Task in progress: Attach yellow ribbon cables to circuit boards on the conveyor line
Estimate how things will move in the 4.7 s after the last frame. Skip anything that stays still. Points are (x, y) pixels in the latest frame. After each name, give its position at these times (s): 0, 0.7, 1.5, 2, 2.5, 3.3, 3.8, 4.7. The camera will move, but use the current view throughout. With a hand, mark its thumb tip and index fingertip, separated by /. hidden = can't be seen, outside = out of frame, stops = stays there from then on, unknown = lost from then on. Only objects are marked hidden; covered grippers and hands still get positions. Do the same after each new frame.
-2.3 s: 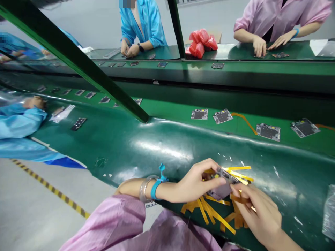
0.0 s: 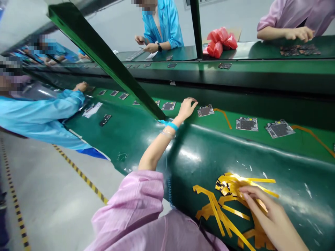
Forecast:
small grey circuit board: hidden hidden hidden (192, 122) (227, 181) (231, 187) (225, 194) (222, 192)
yellow ribbon cable: hidden hidden hidden hidden (252, 186) (257, 190) (255, 203) (251, 203)
left hand: (197, 102)/(197, 102) (172, 103)/(170, 96) (174, 109)/(171, 103) (196, 115)/(192, 116) (240, 186)/(229, 175) (245, 185)/(234, 179) (243, 201)/(231, 191) (240, 198)/(231, 191)
right hand: (244, 196)/(239, 191) (237, 198)/(233, 197) (208, 194)/(206, 196) (213, 187)/(212, 193) (246, 188)/(245, 183) (250, 196)/(252, 187) (246, 199)/(245, 206) (240, 199)/(238, 203)

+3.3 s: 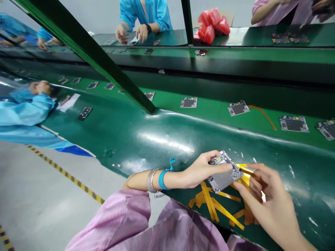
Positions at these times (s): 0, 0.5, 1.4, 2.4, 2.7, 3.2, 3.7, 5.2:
small grey circuit board: (224, 173) (218, 181) (216, 180) (186, 103) (235, 112) stops
yellow ribbon cable: (248, 174) (246, 188) (243, 188) (206, 106) (260, 116) stops
left hand: (237, 170)/(227, 165) (235, 185)/(224, 177) (233, 183)/(224, 177) (193, 96)/(191, 93) (176, 97)/(176, 92) (166, 94)/(162, 89) (168, 96)/(165, 91) (234, 188)/(226, 175)
right hand: (242, 180)/(243, 172) (238, 183)/(237, 190) (233, 184)/(231, 188) (211, 177)/(209, 177) (195, 174)/(192, 179) (201, 170)/(197, 177) (210, 175)/(206, 178) (242, 183)/(240, 179)

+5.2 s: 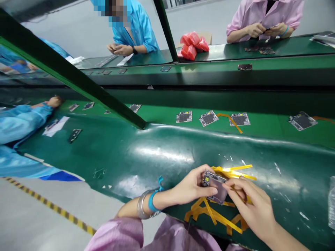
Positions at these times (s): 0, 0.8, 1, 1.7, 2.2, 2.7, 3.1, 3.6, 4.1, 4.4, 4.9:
small grey circuit board: (216, 188) (210, 197) (210, 198) (206, 197) (188, 153) (172, 117) (182, 118) stops
small grey circuit board: hidden hidden hidden hidden hidden hidden hidden hidden hidden (150, 99) (169, 129)
yellow ribbon cable: (242, 193) (236, 199) (236, 199) (228, 196) (216, 154) (191, 115) (205, 116) stops
left hand: (221, 193)/(214, 181) (218, 198)/(214, 192) (219, 200)/(214, 194) (220, 194)/(212, 190) (199, 147)/(197, 148) (180, 108)/(180, 103) (176, 121)/(179, 115) (159, 108)/(155, 104) (156, 109)/(153, 106) (156, 100)/(152, 97) (166, 120)/(167, 121)
right hand: (228, 187)/(226, 183) (220, 195)/(222, 204) (219, 195)/(222, 203) (216, 185)/(217, 197) (240, 170)/(232, 173) (195, 186)/(194, 187) (192, 178)/(190, 183) (193, 182)/(190, 184) (193, 181)/(190, 182) (193, 185)/(193, 181) (193, 157)/(193, 140)

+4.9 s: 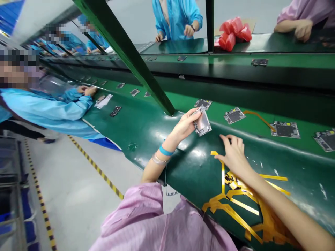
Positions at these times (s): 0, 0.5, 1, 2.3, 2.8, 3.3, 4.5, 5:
small grey circuit board: hidden (211, 143) (237, 155) (249, 181) (246, 183) (244, 178) (220, 110) (277, 117)
yellow ribbon cable: hidden (227, 132) (260, 162) (279, 195) (278, 198) (273, 189) (239, 116) (314, 129)
left hand: (202, 111)/(201, 113) (220, 144)/(211, 141) (248, 162)/(235, 159) (264, 187)/(263, 180) (265, 190)/(259, 183) (261, 190)/(256, 181) (216, 104)/(216, 99) (214, 114)/(217, 108)
right hand: (216, 153)/(219, 137) (229, 119)/(229, 118) (251, 160)/(250, 161) (271, 189)/(276, 202) (263, 190)/(269, 203) (258, 187)/(265, 197) (230, 195)/(229, 201) (228, 188)/(229, 195)

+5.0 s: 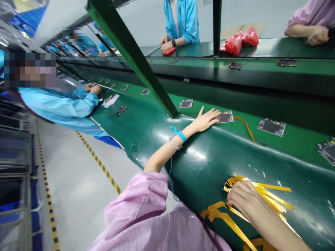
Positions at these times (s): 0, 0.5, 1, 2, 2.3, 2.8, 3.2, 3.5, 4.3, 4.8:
small grey circuit board: hidden hidden hidden (233, 131) (242, 193) (244, 195) (236, 205) (233, 206) (230, 196) (203, 112)
yellow ribbon cable: hidden hidden (270, 221) (282, 201) (271, 209) (269, 222) (267, 219) (261, 219) (254, 205) (222, 123)
left hand: (216, 119)/(220, 112) (186, 102)/(183, 98) (187, 104)/(184, 100) (232, 130)/(221, 127) (254, 209)/(240, 198) (258, 201)/(250, 194) (257, 212)/(245, 204) (253, 219)/(241, 205) (254, 199)/(235, 194) (212, 111)/(205, 112)
right hand: (228, 197)/(229, 203) (252, 211)/(247, 206) (257, 216)/(255, 211) (271, 197)/(268, 192) (260, 201)/(255, 201) (257, 211)/(258, 202) (259, 206)/(264, 224) (252, 212)/(256, 227) (265, 198)/(246, 199) (270, 197)/(258, 194)

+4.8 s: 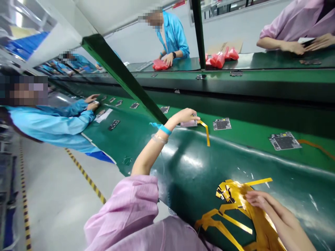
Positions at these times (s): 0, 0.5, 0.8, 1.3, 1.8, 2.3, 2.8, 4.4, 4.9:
small grey circuit board: (189, 121) (198, 115) (205, 120) stops
small grey circuit board: (164, 109) (164, 109) (164, 109) (164, 109) (164, 109) (164, 109) (164, 109) (198, 116) (263, 174)
yellow ribbon cable: (206, 130) (210, 118) (224, 123) stops
yellow ribbon cable: hidden hidden hidden hidden hidden hidden hidden (280, 195) (307, 190)
crinkled clear plastic bag: hidden hidden outside outside (305, 163) (190, 165) (189, 170) stops
left hand: (200, 119)/(194, 120) (198, 111)/(198, 109) (196, 110)/(196, 110) (195, 112)/(195, 113) (187, 102)/(192, 102) (88, 86)/(132, 62) (202, 84)/(213, 93) (202, 114)/(201, 111) (274, 188)/(252, 178)
right hand: (256, 197)/(247, 196) (233, 205)/(228, 206) outside outside (266, 191)/(264, 173) (178, 195)/(180, 184) (233, 208)/(226, 203) (282, 196)/(274, 197) (278, 185)/(279, 184)

